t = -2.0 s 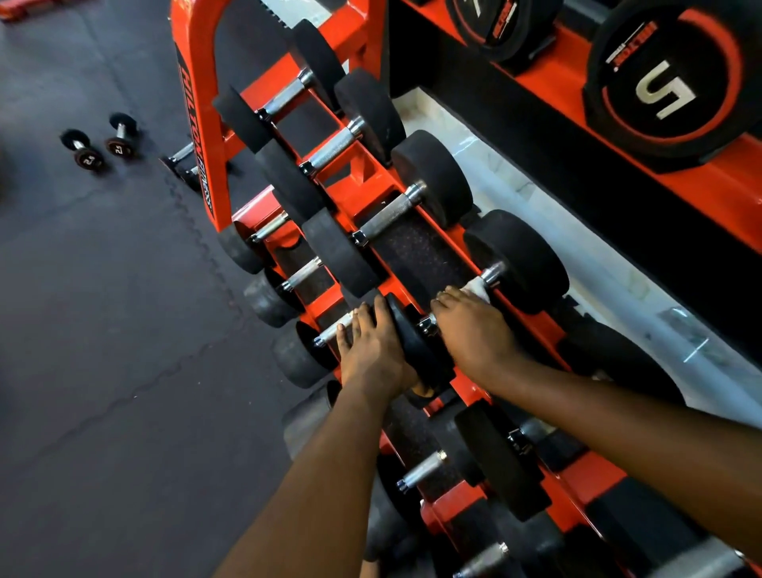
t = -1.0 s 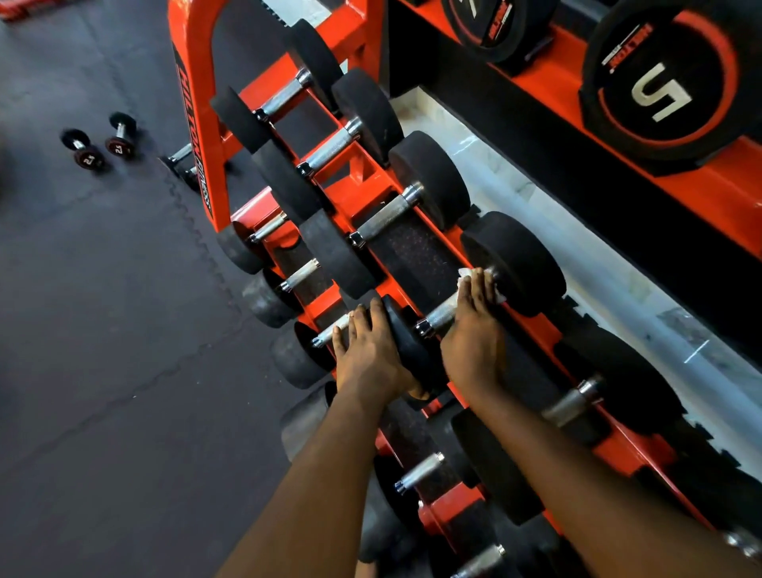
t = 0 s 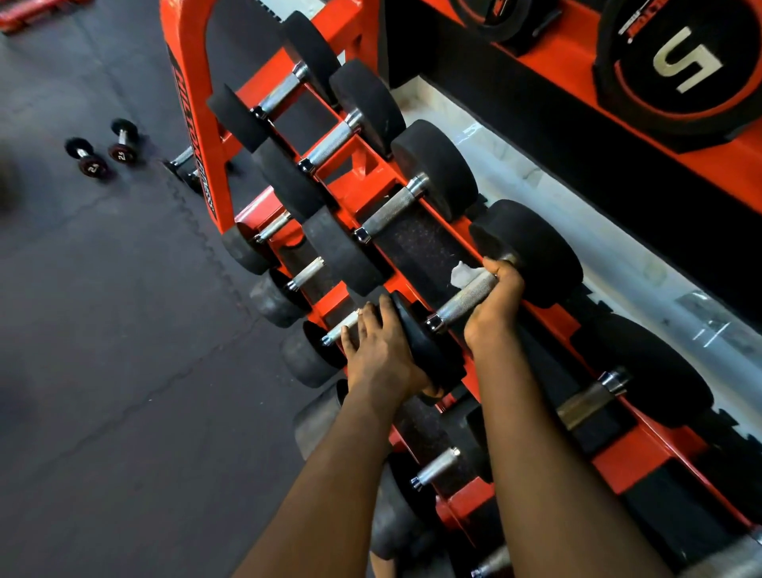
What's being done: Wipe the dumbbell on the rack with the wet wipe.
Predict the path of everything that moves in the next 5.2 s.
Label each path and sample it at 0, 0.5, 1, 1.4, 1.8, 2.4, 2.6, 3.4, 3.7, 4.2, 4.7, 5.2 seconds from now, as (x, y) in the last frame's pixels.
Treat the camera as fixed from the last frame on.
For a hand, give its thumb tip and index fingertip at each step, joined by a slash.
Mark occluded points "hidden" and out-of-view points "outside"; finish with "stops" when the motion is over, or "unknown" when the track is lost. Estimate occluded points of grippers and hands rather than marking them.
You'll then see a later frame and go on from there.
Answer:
white wet wipe: (464, 275) (450, 291) (457, 332) (488, 346) (473, 391) (111, 262) (82, 127) hidden hidden hidden hidden hidden
left hand: (441, 389)/(379, 293) (442, 390)/(376, 292) (437, 392)/(377, 296) (438, 330)/(431, 323) (412, 357)/(409, 340) outside outside unknown
right hand: (487, 262)/(459, 265) (461, 285)/(452, 289) (455, 320)/(453, 317) (474, 374)/(501, 341) (476, 454)/(511, 388) (248, 266)/(217, 303) (209, 145)/(165, 167) unknown

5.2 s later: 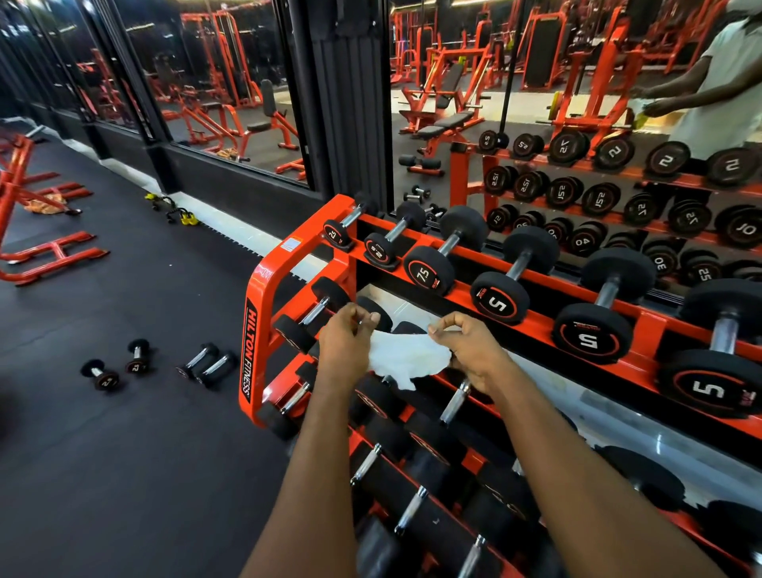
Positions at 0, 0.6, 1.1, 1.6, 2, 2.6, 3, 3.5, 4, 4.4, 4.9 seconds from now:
white wet wipe: (406, 356) (404, 326) (405, 337) (410, 320) (410, 324) (386, 339) (411, 320) (412, 314) (412, 320) (405, 319) (399, 317)
left hand: (376, 313)/(372, 323) (365, 311)/(367, 298) (377, 323)/(380, 307) (376, 310)/(375, 282) (376, 311)/(372, 289) (378, 306)/(378, 289) (376, 313)/(373, 310) (376, 298)/(364, 286) (383, 312)/(394, 302) (390, 335)/(383, 295) (389, 323)/(374, 288)
right hand: (425, 331)/(430, 331) (436, 313)/(428, 309) (435, 328)/(432, 322) (441, 298)/(434, 299) (434, 321)/(435, 315) (398, 354)/(402, 344) (432, 307)/(432, 304) (440, 293)/(443, 290) (441, 311)/(443, 309) (424, 323)/(427, 300) (410, 342)/(419, 326)

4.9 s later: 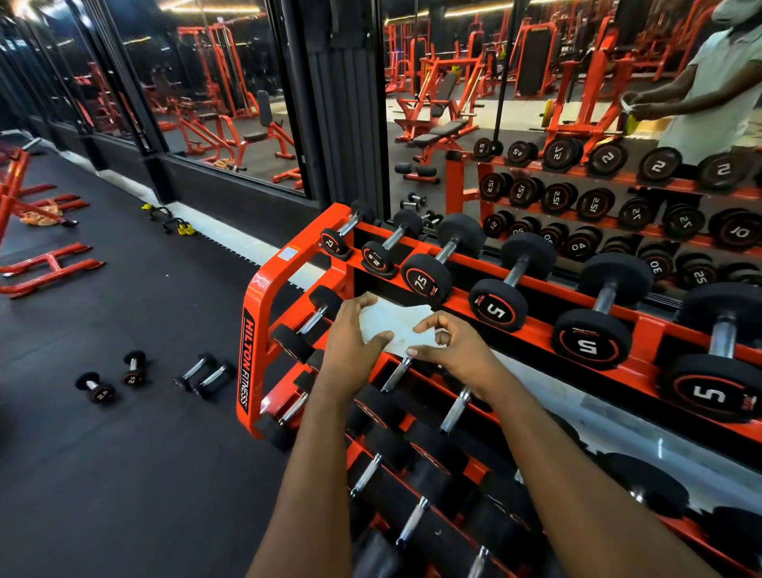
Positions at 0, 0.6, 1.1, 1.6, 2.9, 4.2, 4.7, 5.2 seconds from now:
white wet wipe: (398, 327) (401, 326) (407, 328) (383, 335) (422, 386) (444, 421) (470, 429) (457, 436)
left hand: (388, 333)/(373, 298) (384, 348)/(373, 294) (394, 344)/(389, 301) (378, 320)/(373, 301) (394, 378)/(391, 377) (448, 464)/(411, 416) stops
right hand: (410, 352)/(418, 336) (439, 327)/(433, 329) (433, 328)/(432, 297) (398, 348)/(412, 297) (430, 388)/(426, 378) (454, 447)/(447, 446) (476, 437)/(467, 424) (454, 439)/(452, 444)

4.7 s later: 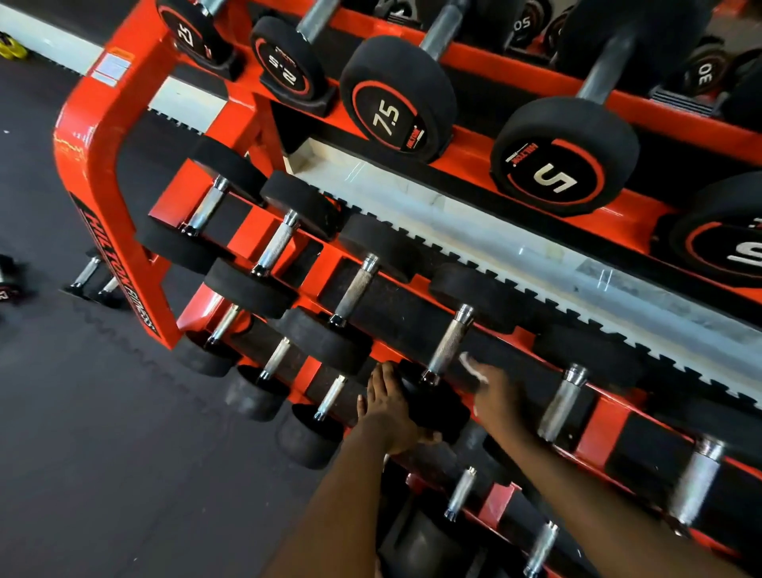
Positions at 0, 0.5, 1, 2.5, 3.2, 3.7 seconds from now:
white wet wipe: (472, 367) (450, 372) (451, 368) (441, 325) (458, 351) (471, 340)
right hand: (480, 380)/(466, 358) (446, 376)/(441, 383) (447, 371)/(438, 372) (467, 350)/(438, 317) (463, 355)/(452, 342) (469, 336)/(461, 327)

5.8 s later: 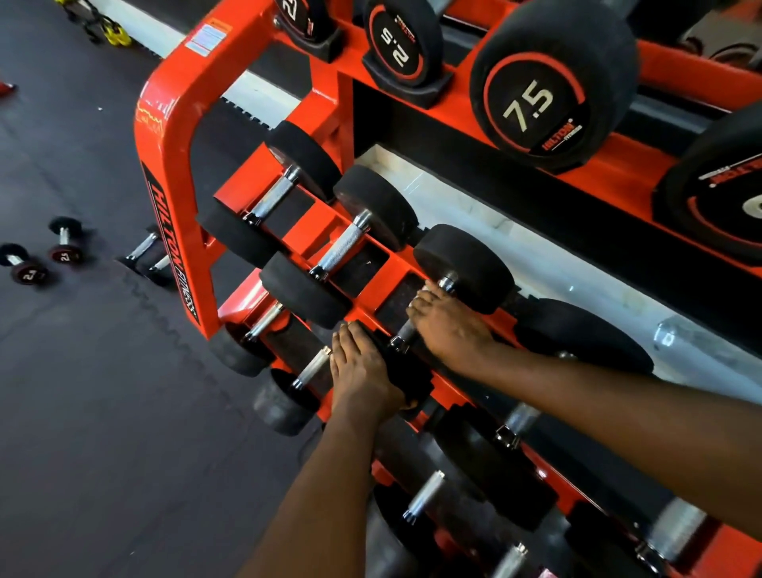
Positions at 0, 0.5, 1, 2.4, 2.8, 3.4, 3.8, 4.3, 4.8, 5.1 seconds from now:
white wet wipe: hidden (401, 316) (428, 279) (446, 317) (433, 304) (409, 340) (408, 331) (403, 339) (415, 338) (412, 295)
left hand: (416, 400)/(344, 322) (416, 397)/(346, 322) (415, 396)/(346, 321) (400, 391)/(349, 321) stops

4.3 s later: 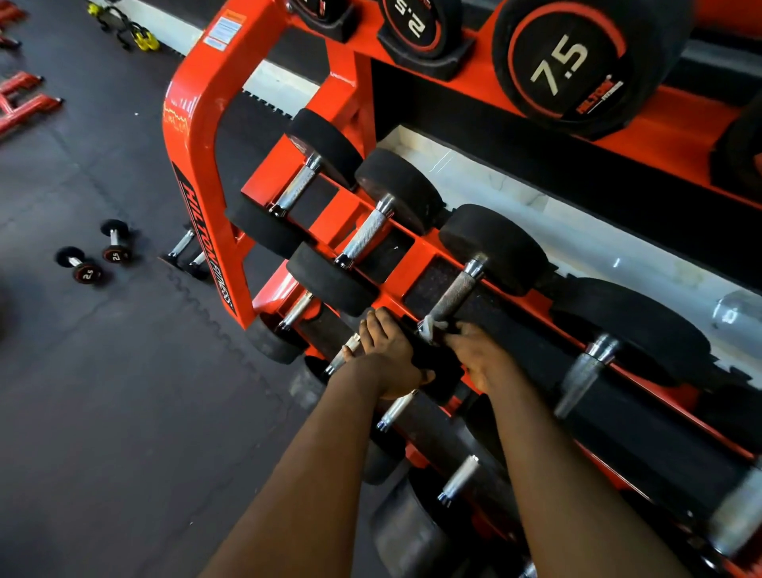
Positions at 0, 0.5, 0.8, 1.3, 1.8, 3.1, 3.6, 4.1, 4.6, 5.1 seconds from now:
white wet wipe: (432, 325) (444, 324) (439, 280) (465, 268) hidden (360, 254) hidden hidden hidden (334, 246)
left hand: (430, 377)/(378, 307) (431, 379)/(378, 309) (431, 381)/(379, 309) (431, 379)/(377, 310) (430, 379)/(377, 310) (353, 295)/(284, 238) (346, 298)/(286, 246) (342, 294)/(286, 246) (350, 299)/(289, 249) (350, 299)/(288, 250)
right hand: (425, 336)/(427, 334) (447, 320)/(441, 333) (449, 286)/(437, 265) (466, 300)/(450, 286) (432, 323)/(422, 322) (381, 255)/(355, 243) (338, 247)/(334, 252) (339, 245)/(343, 251) (340, 261)/(345, 266) (342, 261)/(331, 261)

